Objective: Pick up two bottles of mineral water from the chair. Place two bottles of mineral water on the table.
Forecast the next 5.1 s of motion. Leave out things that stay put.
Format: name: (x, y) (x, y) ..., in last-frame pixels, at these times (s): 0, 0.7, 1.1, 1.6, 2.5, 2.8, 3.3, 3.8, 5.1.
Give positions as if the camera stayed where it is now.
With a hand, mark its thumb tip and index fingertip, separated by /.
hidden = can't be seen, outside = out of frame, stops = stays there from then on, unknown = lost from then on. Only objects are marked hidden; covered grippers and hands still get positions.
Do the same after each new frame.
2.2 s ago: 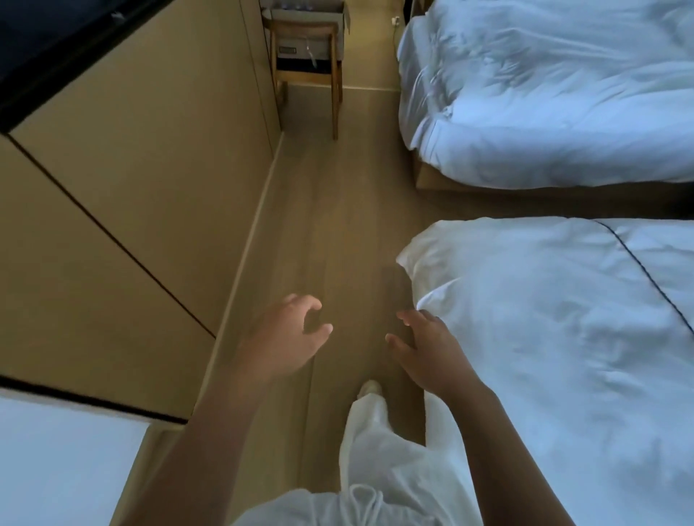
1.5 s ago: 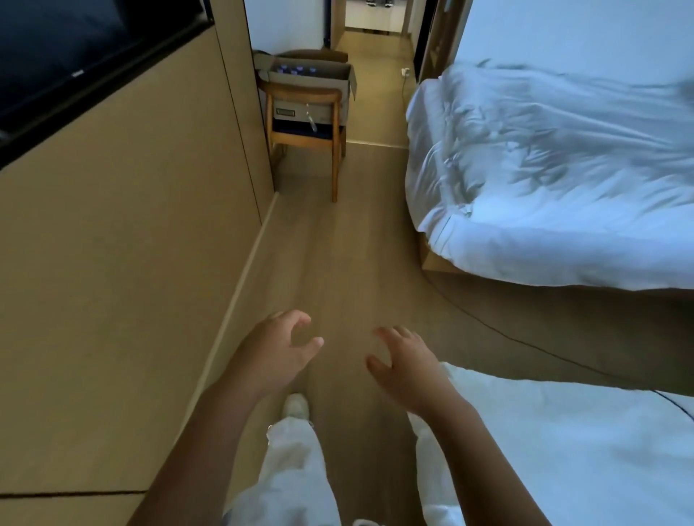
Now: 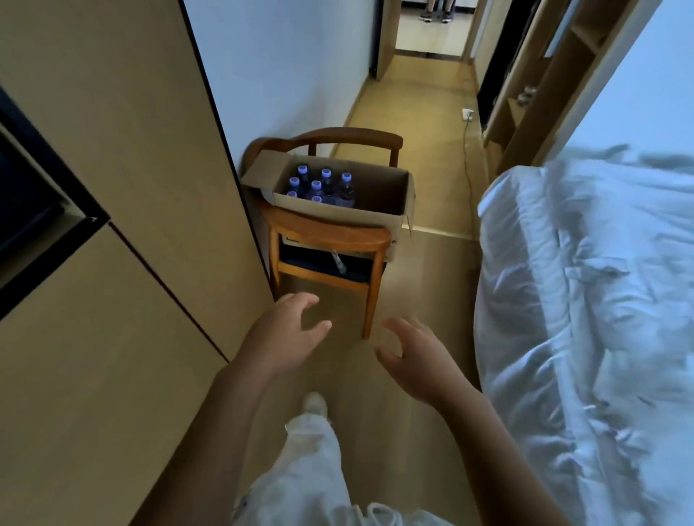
clear water bottle with purple cap: (345, 193) (345, 193) (345, 193) (346, 191) (321, 149) (298, 163) (306, 179) (325, 158) outside
clear water bottle with purple cap: (316, 192) (316, 192) (316, 192) (316, 192) (316, 192) (316, 192) (321, 192) (341, 137) outside
left hand: (329, 314)/(318, 289) (330, 161)/(326, 153) (331, 161)/(323, 160) (337, 180)/(327, 183) (340, 143)/(316, 136) (316, 146)/(295, 157) (324, 161)/(302, 171) (344, 142)/(321, 154) outside
right hand: (371, 342)/(377, 313) (353, 177)/(357, 169) (346, 180)/(348, 182) (337, 184)/(346, 183) (327, 116)/(322, 119) (316, 178)/(316, 173) (311, 189)/(314, 190) (335, 124)/(330, 125) outside

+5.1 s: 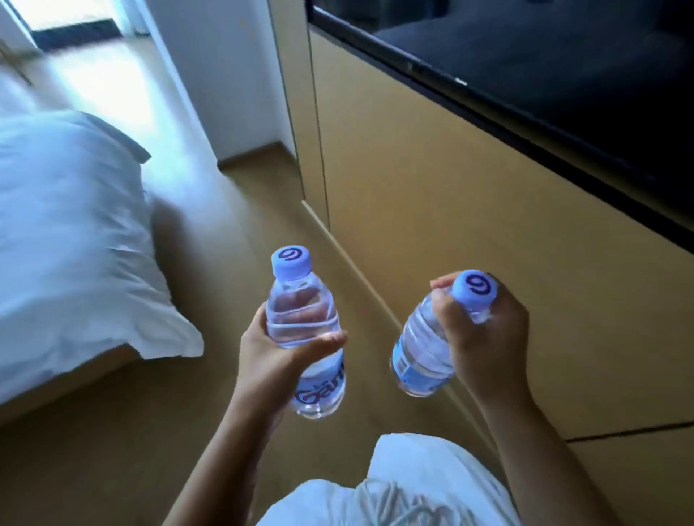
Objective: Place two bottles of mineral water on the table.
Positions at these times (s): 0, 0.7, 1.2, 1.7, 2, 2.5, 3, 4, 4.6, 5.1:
clear water bottle with purple cap: (305, 333) (213, 145) (131, 78) (97, 47) (93, 20) (72, 8) outside outside outside outside
clear water bottle with purple cap: (436, 336) (265, 115) (182, 72) (144, 40) (136, 18) (104, 2) outside outside outside outside
left hand: (347, 351)/(319, 303) (235, 140)/(215, 147) (147, 72)/(140, 80) (109, 40)/(107, 49) (106, 15)/(100, 22) (81, 1)/(72, 6) outside outside outside outside
right hand: (441, 296)/(432, 292) (257, 97)/(259, 108) (174, 61)/(180, 68) (139, 28)/(149, 40) (126, 8)/(136, 18) outside/(104, 3) outside outside outside outside

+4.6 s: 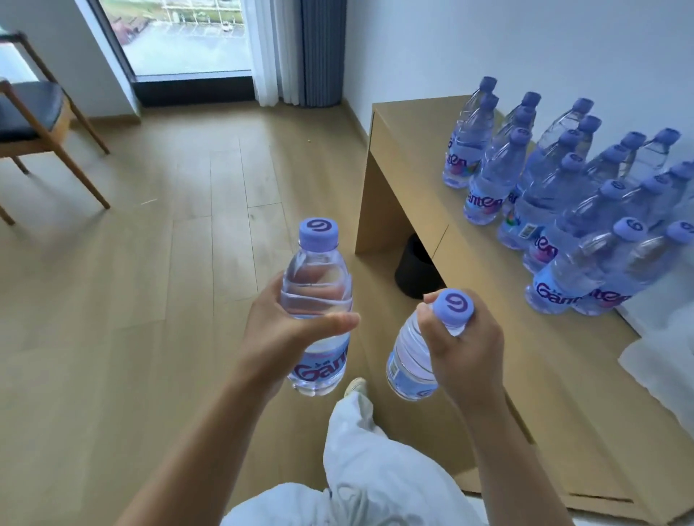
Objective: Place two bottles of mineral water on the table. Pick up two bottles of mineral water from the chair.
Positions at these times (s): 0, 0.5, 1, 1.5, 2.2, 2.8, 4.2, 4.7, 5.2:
clear water bottle with purple cap: (318, 308) (401, 120) (441, 27) (502, 40) (496, 92) (497, 32) hidden hidden hidden
clear water bottle with purple cap: (423, 347) (456, 133) (490, 18) (539, 13) (526, 64) (524, 35) hidden hidden hidden
left hand: (353, 328)/(338, 277) (428, 115)/(414, 107) (460, 21)/(456, 14) (518, 44)/(518, 45) (494, 109)/(509, 105) (526, 79)/(544, 77) unknown
right hand: (422, 306)/(425, 305) (454, 112)/(457, 121) outside/(512, 12) (566, 32)/(567, 47) (541, 97)/(550, 106) (544, 131)/(562, 141) unknown

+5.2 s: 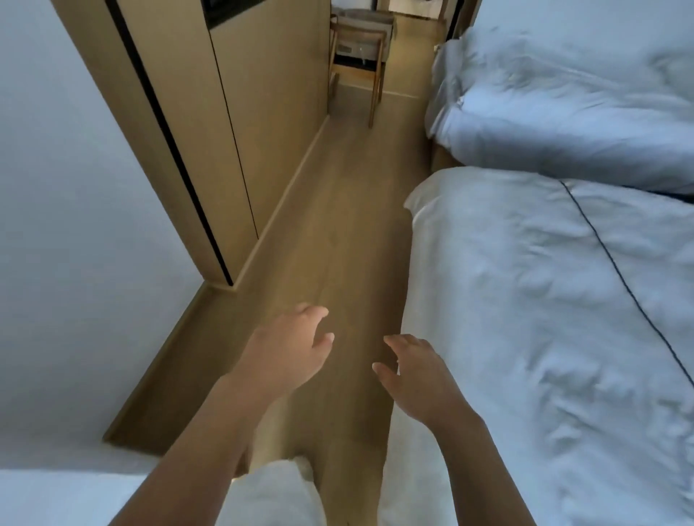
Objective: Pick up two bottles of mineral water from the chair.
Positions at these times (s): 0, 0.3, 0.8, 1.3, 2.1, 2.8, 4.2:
clear water bottle with purple cap: hidden hidden hidden hidden hidden outside (355, 14)
left hand: (333, 324)/(328, 299) (337, 211)/(331, 200) (369, 107)/(360, 104) (380, 62)/(374, 60) (382, 20)/(378, 19) outside (353, 5)/(350, 9)
right hand: (372, 359)/(382, 335) (367, 238)/(375, 229) (389, 121)/(391, 118) (391, 73)/(394, 65) (391, 31)/(395, 28) outside (354, 27)/(353, 27)

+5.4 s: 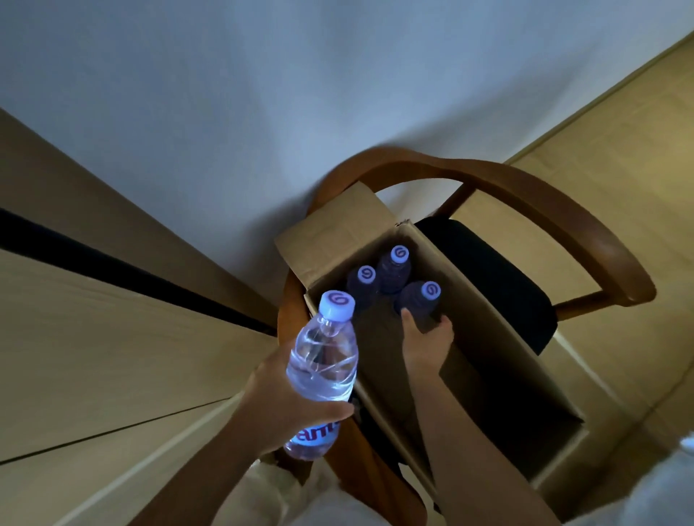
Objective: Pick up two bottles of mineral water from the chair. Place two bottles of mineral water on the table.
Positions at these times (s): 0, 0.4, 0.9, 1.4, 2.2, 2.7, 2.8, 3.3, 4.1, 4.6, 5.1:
clear water bottle with purple cap: (322, 374) (311, 361) (280, 410) outside hidden hidden hidden hidden hidden hidden hidden
clear water bottle with purple cap: (419, 300) (421, 296) (392, 337) outside hidden hidden hidden hidden hidden hidden hidden
left hand: (351, 410)/(326, 359) (341, 414)/(314, 358) (322, 433)/(300, 387) outside unknown
right hand: (404, 310)/(443, 313) (400, 286)/(437, 299) (364, 343)/(407, 308) outside unknown

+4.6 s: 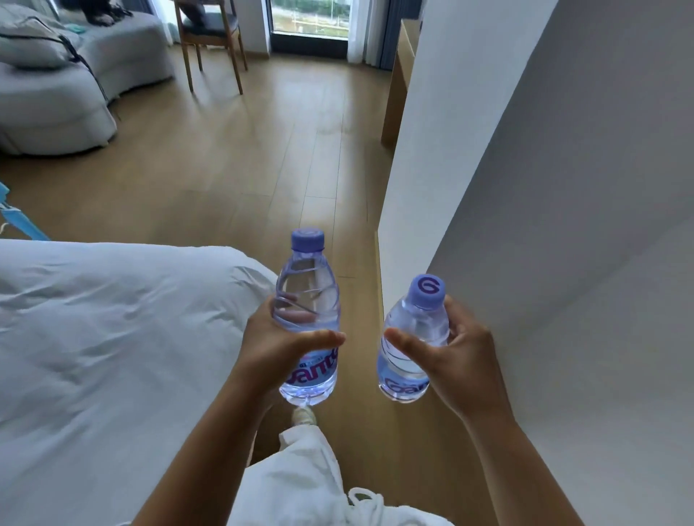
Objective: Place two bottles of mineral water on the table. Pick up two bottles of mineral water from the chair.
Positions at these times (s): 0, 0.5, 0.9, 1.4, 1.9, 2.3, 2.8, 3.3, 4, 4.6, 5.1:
clear water bottle with purple cap: (307, 318) (291, 170) (313, 93) (316, 53) (324, 13) (354, 6) outside outside outside outside outside
clear water bottle with purple cap: (413, 339) (355, 162) (359, 89) (354, 47) (353, 11) (377, 6) outside outside outside outside outside
left hand: (345, 335)/(312, 298) (308, 167)/(296, 150) (329, 84)/(322, 80) (328, 32)/(321, 44) (331, 1)/(329, 8) outside/(358, 3) outside outside outside outside/(474, 0) outside
right hand: (388, 336)/(404, 303) (341, 152)/(361, 136) (349, 73)/(362, 74) (347, 36)/(357, 41) (349, 13)/(358, 12) (374, 5)/(383, 7) outside outside outside outside outside

